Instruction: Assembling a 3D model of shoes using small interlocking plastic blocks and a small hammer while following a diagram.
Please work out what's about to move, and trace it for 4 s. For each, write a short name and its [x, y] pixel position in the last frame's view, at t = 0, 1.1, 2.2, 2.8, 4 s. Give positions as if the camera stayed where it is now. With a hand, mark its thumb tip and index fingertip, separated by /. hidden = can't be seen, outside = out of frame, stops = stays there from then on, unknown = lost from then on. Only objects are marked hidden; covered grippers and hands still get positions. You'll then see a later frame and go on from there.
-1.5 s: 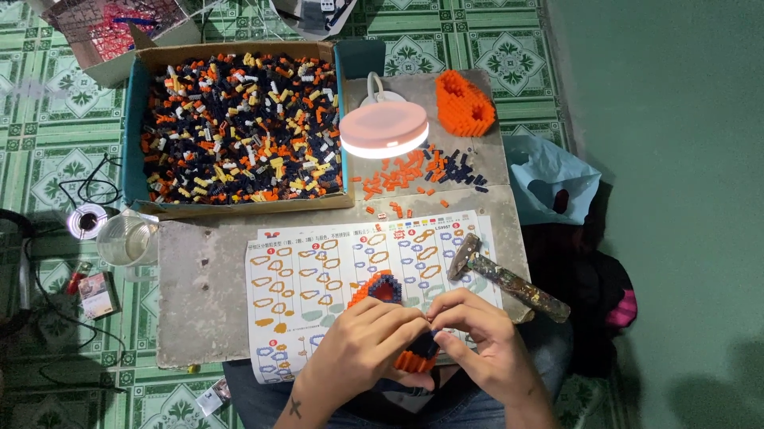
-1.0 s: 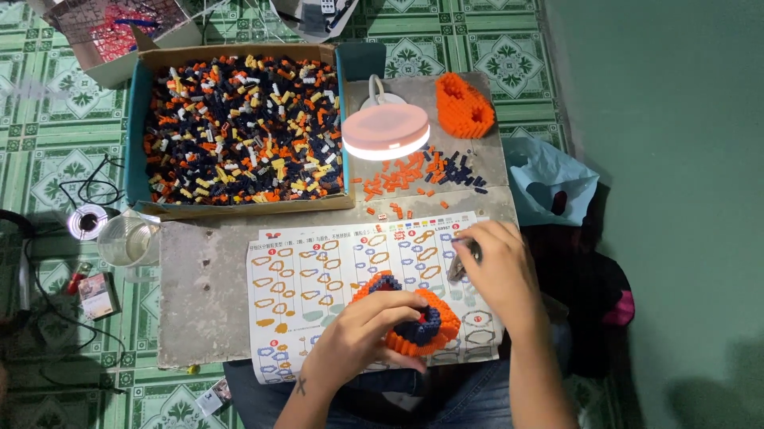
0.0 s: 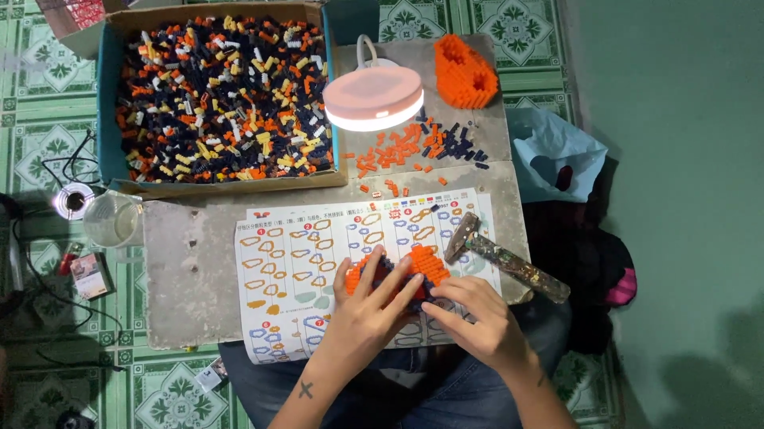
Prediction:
orange and navy block shoe: [368, 276] [358, 288] [330, 263] stops
orange and navy block shoe: [424, 274] [417, 292] [419, 299] [413, 302] [420, 305]
left hand: [412, 317]/[418, 276] [377, 304]/[356, 256] [394, 295]/[387, 274] [392, 290]/[397, 262] [402, 319]/[396, 273]
right hand: [433, 316]/[427, 305] [408, 312]/[426, 273] [456, 124]/[451, 117] [470, 143]/[465, 131] [499, 154]/[492, 137]

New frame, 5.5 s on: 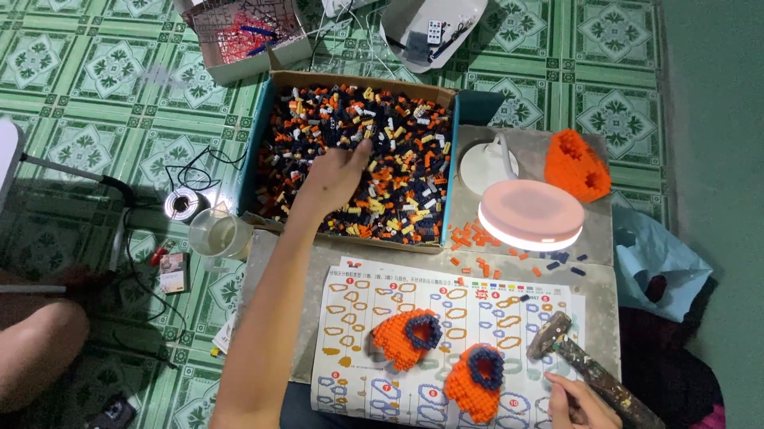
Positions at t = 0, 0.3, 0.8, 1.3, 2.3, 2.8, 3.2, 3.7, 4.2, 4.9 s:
left hand: [367, 145]/[348, 187] [335, 121]/[370, 154] [340, 130]/[377, 151] [363, 157]/[377, 155] [317, 139]/[305, 159] [361, 156]/[359, 155] [355, 146]/[370, 155] [349, 146]/[374, 152] [369, 185]/[374, 149] [323, 158]/[323, 137]

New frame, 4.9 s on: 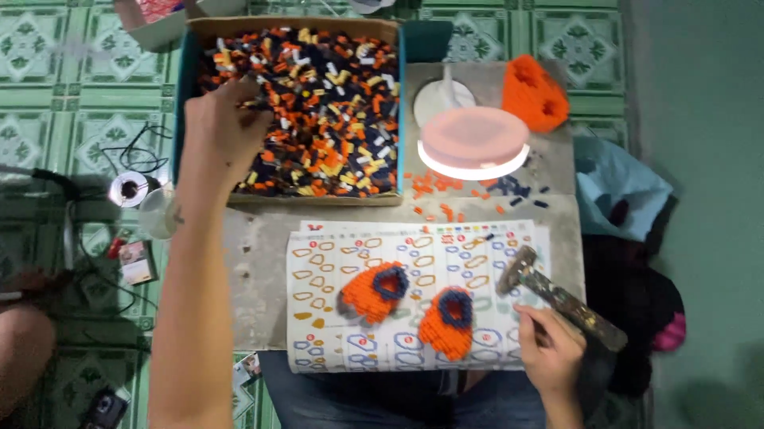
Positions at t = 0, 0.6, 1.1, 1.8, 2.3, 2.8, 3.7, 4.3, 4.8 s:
orange and navy block shoe: [446, 323] [446, 323] [446, 323] [452, 327] [466, 361] [465, 380] [454, 394] [454, 399] [449, 342]
left hand: [260, 120]/[256, 97] [339, 249]/[351, 244] [480, 389]/[483, 389] [454, 320]/[434, 289] [474, 342]/[472, 330] [475, 386]/[471, 353] [469, 412]/[464, 379] [465, 410]/[465, 379] [451, 328]/[448, 307]
right hand: [523, 319]/[518, 311] [517, 313]/[508, 309] [478, 390]/[487, 383] [507, 375]/[512, 367] [493, 349]/[492, 347] [483, 376]/[487, 369] [481, 403]/[485, 391] [479, 399]/[482, 390] [552, 323]/[569, 293]

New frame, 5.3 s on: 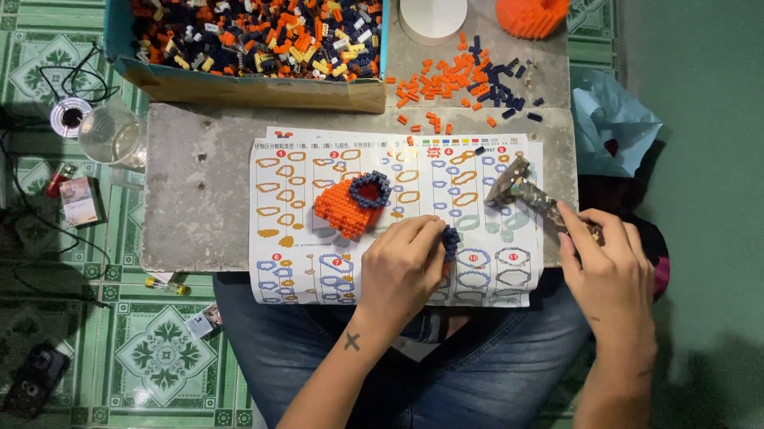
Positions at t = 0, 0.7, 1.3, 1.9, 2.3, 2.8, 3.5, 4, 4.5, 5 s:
orange and navy block shoe: [352, 204] [352, 204] [352, 204] [352, 204] [378, 213] [383, 219] stops
orange and navy block shoe: [442, 251] [431, 248] [429, 249] [448, 252] [448, 242] [444, 226] stops
small worn hammer: [552, 210] [492, 251] [531, 217] [559, 200] [559, 210] stops
left hand: [434, 245]/[441, 221] [441, 247]/[435, 217] [444, 256]/[427, 208] [463, 285]/[414, 227] [388, 248]/[368, 191] [397, 259]/[378, 198] [394, 259]/[378, 202] stops
right hand: [570, 239]/[564, 204] [514, 293]/[501, 251] [542, 262]/[538, 224] [540, 245]/[563, 208] [433, 276]/[463, 207] [445, 260]/[453, 194] stops

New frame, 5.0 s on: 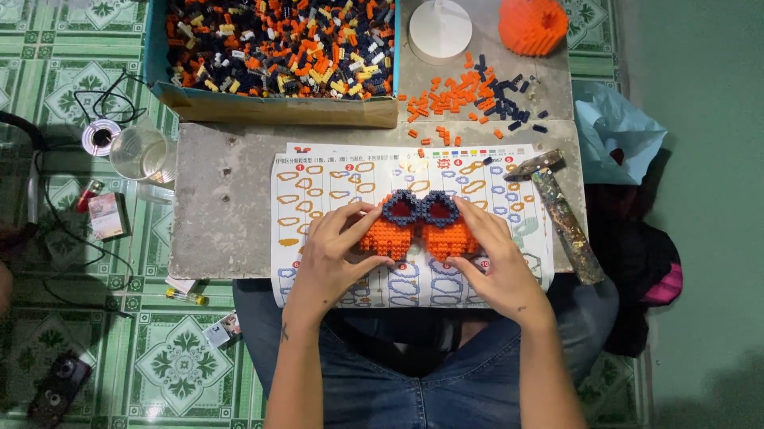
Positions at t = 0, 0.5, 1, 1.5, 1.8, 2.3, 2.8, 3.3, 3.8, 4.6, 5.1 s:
orange and navy block shoe: [389, 225] [388, 225] [384, 225] [378, 221] [375, 211] stops
orange and navy block shoe: [446, 226] [447, 227] [445, 229] [495, 256] [502, 263] [498, 267] stops
left hand: [393, 263]/[383, 208] [384, 263]/[382, 205] [372, 264]/[367, 198] [353, 256]/[363, 201] [345, 241]/[354, 192] [341, 233]/[343, 184] [364, 238]/[343, 182] [369, 239]/[344, 185] [370, 239]/[348, 184] stops
right hand: [447, 261]/[453, 197] [447, 262]/[455, 195] [448, 264]/[455, 202] [493, 296]/[516, 244] [492, 302]/[524, 256] [496, 306]/[524, 261] [490, 309]/[520, 269] [495, 312]/[524, 263] [501, 315]/[529, 268] [497, 310]/[524, 274] [497, 310]/[526, 276]

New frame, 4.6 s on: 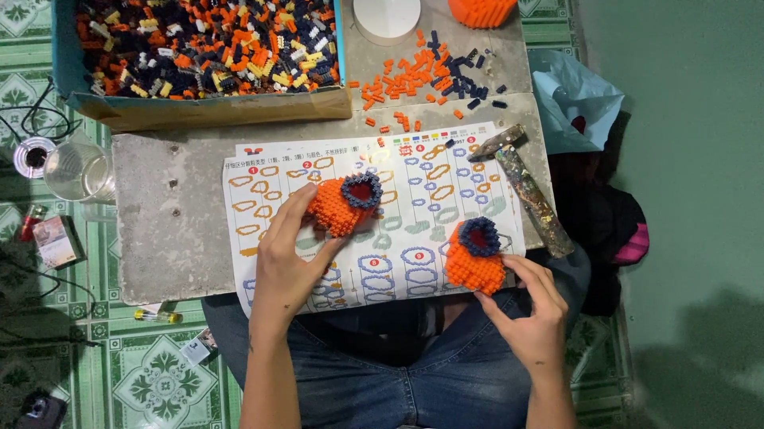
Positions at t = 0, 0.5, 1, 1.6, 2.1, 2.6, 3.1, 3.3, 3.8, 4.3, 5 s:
orange and navy block shoe: [345, 204] [345, 203] [342, 205] [342, 205] [343, 202] [314, 204] [327, 220] [337, 231] [354, 245] [371, 251] [341, 244]
orange and navy block shoe: [475, 255] [474, 256] [473, 258] [477, 260] [469, 258] [472, 264] [477, 256] [481, 251] [482, 246] [472, 229] [472, 229]
left hand: [344, 242]/[314, 189] [344, 242]/[315, 189] [341, 243]/[314, 190] [337, 243]/[312, 192] [331, 243]/[311, 184] [303, 246]/[275, 186] [323, 258]/[293, 205] [326, 271]/[302, 213] [325, 283]/[299, 218] [367, 303]/[331, 240] [325, 284]/[301, 231]
right hand: [479, 298]/[503, 260] [479, 298]/[505, 261] [477, 300]/[505, 260] [481, 300]/[508, 267] [470, 301]/[500, 267] [472, 307]/[503, 275] [479, 298]/[510, 266] [480, 294]/[511, 264] [482, 289]/[513, 258] [442, 300]/[485, 253] [392, 337]/[386, 315]

